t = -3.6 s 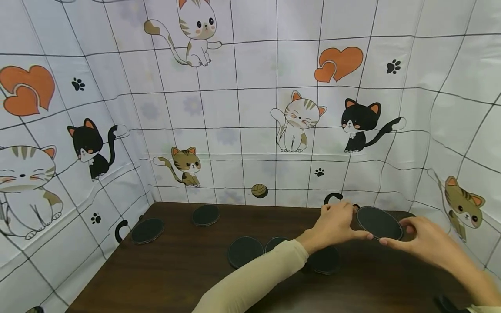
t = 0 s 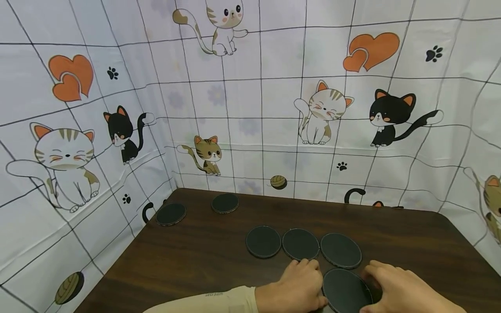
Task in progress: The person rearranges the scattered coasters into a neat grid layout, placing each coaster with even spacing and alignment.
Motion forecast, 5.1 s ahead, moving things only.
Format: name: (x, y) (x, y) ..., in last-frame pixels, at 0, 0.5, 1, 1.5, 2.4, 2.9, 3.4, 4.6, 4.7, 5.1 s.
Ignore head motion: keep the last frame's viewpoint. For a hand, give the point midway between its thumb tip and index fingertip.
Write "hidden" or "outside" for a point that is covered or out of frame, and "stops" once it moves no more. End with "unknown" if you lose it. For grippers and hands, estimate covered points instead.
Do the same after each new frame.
round black coaster: (347, 291) (326, 291) stops
left hand: (323, 302) (323, 291) (306, 262) (274, 227) (228, 203) (220, 205) (220, 209) (222, 209) (222, 209) (224, 204)
right hand: (361, 291) (354, 282) (332, 258) (308, 238) (272, 215) (259, 214) (252, 209) (237, 206) (237, 207) (240, 202)

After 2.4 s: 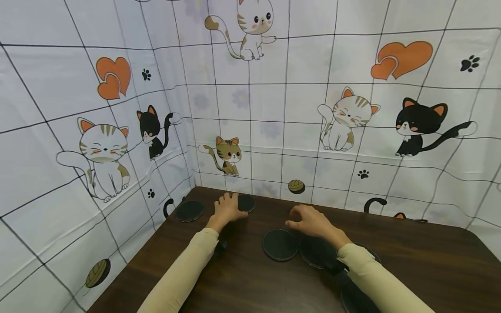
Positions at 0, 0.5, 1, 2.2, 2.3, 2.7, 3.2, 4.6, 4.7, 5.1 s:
round black coaster: (245, 203) (245, 203) (245, 203) (243, 203) (243, 204) (246, 198) (262, 192) (318, 247) (319, 251) (318, 264)
left hand: (245, 204) (237, 205) (237, 210) (239, 210) (239, 210) (242, 205) (258, 197) (305, 251) (307, 258) (306, 270)
right hand: (290, 219) (276, 216) (269, 211) (254, 207) (254, 208) (257, 203) (276, 197) (334, 256) (336, 262) (334, 273)

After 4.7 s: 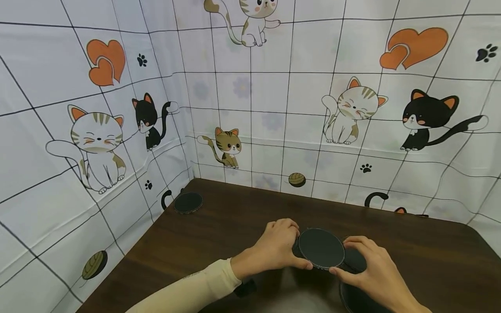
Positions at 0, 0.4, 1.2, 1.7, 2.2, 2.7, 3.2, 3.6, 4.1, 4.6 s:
round black coaster: (321, 248) (319, 260) (320, 283) (318, 283) stops
left hand: (307, 253) (306, 266) (303, 296) (302, 297) (299, 296) (299, 297) (299, 297) (300, 290) (296, 253) (268, 234)
right hand: (337, 258) (335, 269) (336, 290) (335, 292) (333, 293) (333, 293) (334, 293) (334, 283) (327, 262) (303, 232)

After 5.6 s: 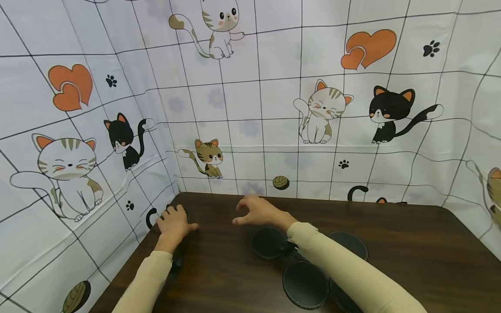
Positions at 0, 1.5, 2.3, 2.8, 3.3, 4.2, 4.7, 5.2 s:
round black coaster: (177, 214) (175, 215) (175, 216) (176, 215) (194, 217) (221, 226) (219, 225) (222, 216)
left hand: (190, 219) (182, 218) (181, 219) (180, 220) (197, 221) (218, 229) (217, 228) (222, 219)
right hand: (237, 217) (222, 225) (223, 226) (224, 226) (228, 228) (233, 228) (233, 227) (239, 219)

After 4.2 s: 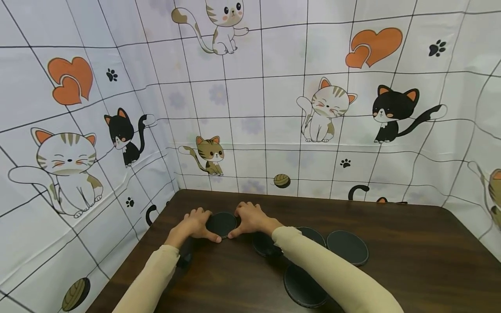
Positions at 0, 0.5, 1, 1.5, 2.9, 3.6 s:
round black coaster: (222, 224) (222, 223) (226, 214) (246, 226) (262, 268) (263, 274)
left hand: (218, 227) (218, 226) (223, 217) (243, 228) (254, 273) (255, 281)
right hand: (234, 226) (233, 225) (241, 217) (263, 230) (273, 270) (275, 279)

